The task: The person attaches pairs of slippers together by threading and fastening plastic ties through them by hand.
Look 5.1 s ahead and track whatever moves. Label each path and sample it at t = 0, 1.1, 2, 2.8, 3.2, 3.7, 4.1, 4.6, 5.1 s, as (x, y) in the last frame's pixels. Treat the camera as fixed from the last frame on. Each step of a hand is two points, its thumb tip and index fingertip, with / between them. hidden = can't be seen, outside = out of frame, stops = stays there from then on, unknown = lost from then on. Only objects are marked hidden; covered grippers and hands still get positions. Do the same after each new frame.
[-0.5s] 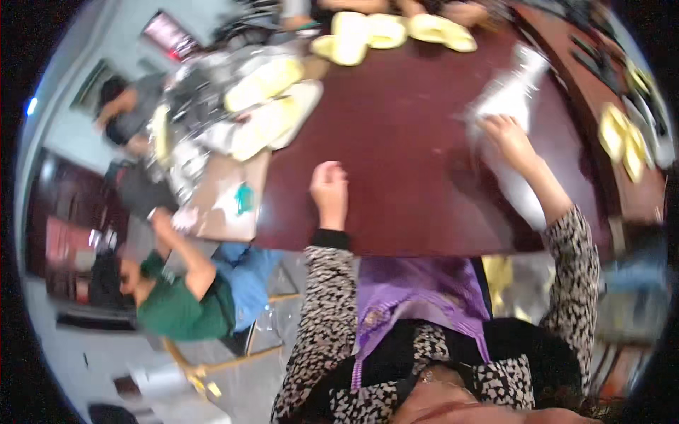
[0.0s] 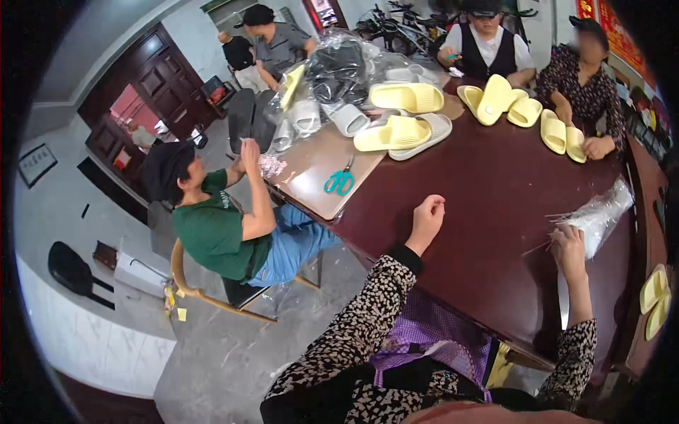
black slipper: hidden (422, 179) (422, 179) (422, 179) (422, 179) (441, 185) (464, 221) (468, 217) (468, 217)
black slipper: hidden (417, 210) (417, 210) (417, 210) (433, 212) (447, 220) (501, 244) (506, 238) (506, 238)
few thin plastic ties: (556, 225) (532, 236) (540, 244) (479, 260) (505, 220) (524, 216) (546, 208) (526, 213) (559, 215)
left hand: (440, 203)/(441, 199) (527, 237)/(525, 235) (455, 211)/(455, 213) (466, 225)/(466, 225) (415, 195)/(409, 177) (444, 204)/(440, 196) (491, 235)/(480, 226) (514, 244)/(515, 245) (507, 261)/(508, 260)
right hand: (560, 241)/(557, 236) (532, 238)/(530, 235) (559, 230)/(559, 216) (481, 254)/(478, 253) (507, 231)/(506, 231) (525, 222)/(523, 222) (545, 217)/(542, 216) (530, 224)/(528, 223) (551, 231)/(550, 231)

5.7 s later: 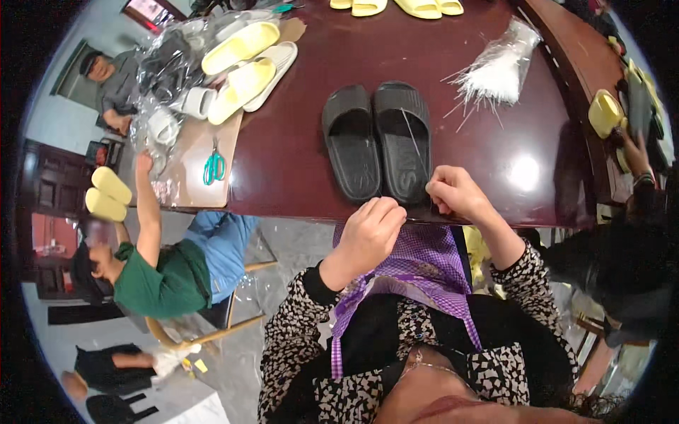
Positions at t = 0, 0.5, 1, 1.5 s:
few thin plastic ties: (422, 170) (422, 138) (428, 91) (419, 84)
single thin plastic tie: (408, 216) (398, 170) (387, 135) (378, 131)
left hand: (400, 220)/(401, 214) (395, 188)/(394, 186) (384, 138)/(381, 140) (377, 137)/(374, 134)
right hand: (430, 183)/(435, 189) (423, 148)/(429, 155) (427, 86)/(434, 89) (415, 80)/(424, 82)

